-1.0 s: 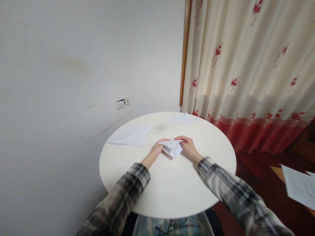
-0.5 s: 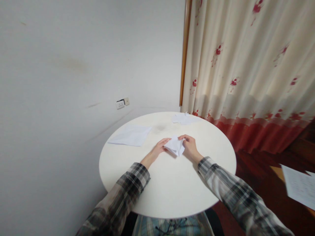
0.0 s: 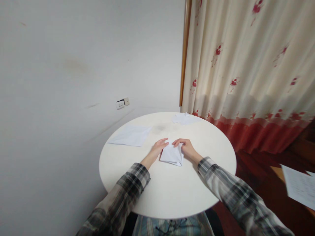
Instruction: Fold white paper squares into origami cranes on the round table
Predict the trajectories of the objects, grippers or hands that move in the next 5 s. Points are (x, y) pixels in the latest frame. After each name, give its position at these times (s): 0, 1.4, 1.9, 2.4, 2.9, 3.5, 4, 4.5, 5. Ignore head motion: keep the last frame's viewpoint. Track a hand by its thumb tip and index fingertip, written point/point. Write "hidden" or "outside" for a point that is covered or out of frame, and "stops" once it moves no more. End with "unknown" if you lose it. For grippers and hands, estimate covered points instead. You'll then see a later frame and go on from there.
folded white origami paper: (172, 154) (171, 155) (171, 155) (168, 154) (170, 157) (171, 154) (170, 152) (172, 146) (171, 145)
right hand: (183, 149)/(175, 148) (179, 149)/(174, 150) (180, 149)/(174, 150) (178, 141)/(173, 144) (173, 144)/(173, 140) (174, 144)/(173, 142) (174, 144)/(174, 147) (178, 139)/(177, 142) (178, 138)/(177, 141)

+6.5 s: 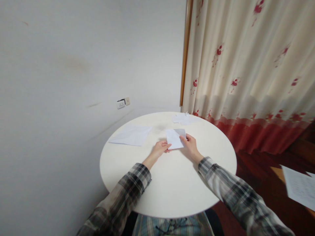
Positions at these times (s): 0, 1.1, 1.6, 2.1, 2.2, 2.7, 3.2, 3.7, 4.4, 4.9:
folded white origami paper: (175, 139) (170, 134) (167, 142) (168, 142) (169, 141) (173, 146) (174, 148) (174, 148) (174, 147) (171, 149)
left hand: (173, 144)/(171, 145) (168, 141)/(166, 143) (162, 137)/(162, 138) (160, 135)/(162, 140) (161, 137)/(162, 138) (174, 152)/(172, 137) (175, 160)/(174, 146) (175, 159)/(174, 146) (173, 150)/(173, 150) (170, 144)/(169, 148)
right hand: (181, 137)/(182, 140) (178, 138)/(180, 141) (175, 144)/(176, 146) (178, 140)/(178, 143) (179, 139)/(178, 140) (181, 136)/(181, 137) (181, 136)/(180, 138) (181, 136)/(180, 138) (181, 137)/(180, 137) (175, 149)/(174, 146)

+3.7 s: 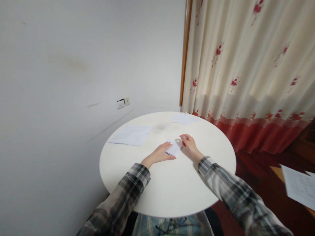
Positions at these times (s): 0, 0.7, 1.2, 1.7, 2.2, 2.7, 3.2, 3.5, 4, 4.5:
left hand: (175, 159)/(173, 146) (173, 150)/(173, 150) (170, 144)/(169, 148) (166, 141)/(166, 140) (173, 153)/(175, 148) (174, 151)/(176, 147) (171, 150)/(173, 147) (171, 150)/(174, 146) (171, 150)/(173, 148) (169, 148)/(170, 144)
right hand: (181, 136)/(180, 138) (180, 137)/(180, 137) (175, 149)/(174, 146) (179, 144)/(177, 145) (178, 144)/(177, 144) (177, 146)/(176, 145) (177, 143)/(177, 143) (177, 142)/(177, 143) stops

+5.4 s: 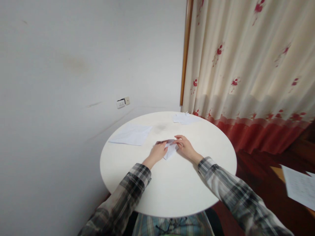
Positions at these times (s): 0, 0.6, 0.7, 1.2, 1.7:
left hand: (166, 146)/(169, 141) (170, 150)/(173, 144) (172, 148)/(175, 145) (173, 151)/(174, 146) (172, 152)/(173, 144)

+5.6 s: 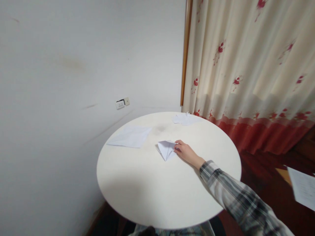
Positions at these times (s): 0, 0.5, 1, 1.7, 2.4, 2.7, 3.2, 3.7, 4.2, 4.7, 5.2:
right hand: (175, 151)/(174, 151) (175, 151)/(174, 151) (177, 149)/(174, 149) (178, 147)/(176, 147) (177, 147)/(173, 146) (176, 148)/(171, 142) (178, 147)/(172, 144) (174, 151)/(173, 140) (170, 155)/(170, 142) (169, 159)/(169, 143) (167, 159)/(169, 142)

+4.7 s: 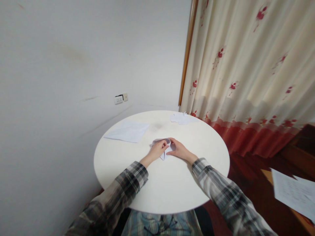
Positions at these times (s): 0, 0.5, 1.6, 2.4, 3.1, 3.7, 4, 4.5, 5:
right hand: (166, 155)/(167, 139) (165, 154)/(167, 139) (164, 154)/(170, 137) (164, 153)/(168, 137) (163, 156)/(167, 138) (164, 155)/(168, 138) (165, 152)/(167, 138) (170, 148)/(168, 140) (170, 148)/(169, 144)

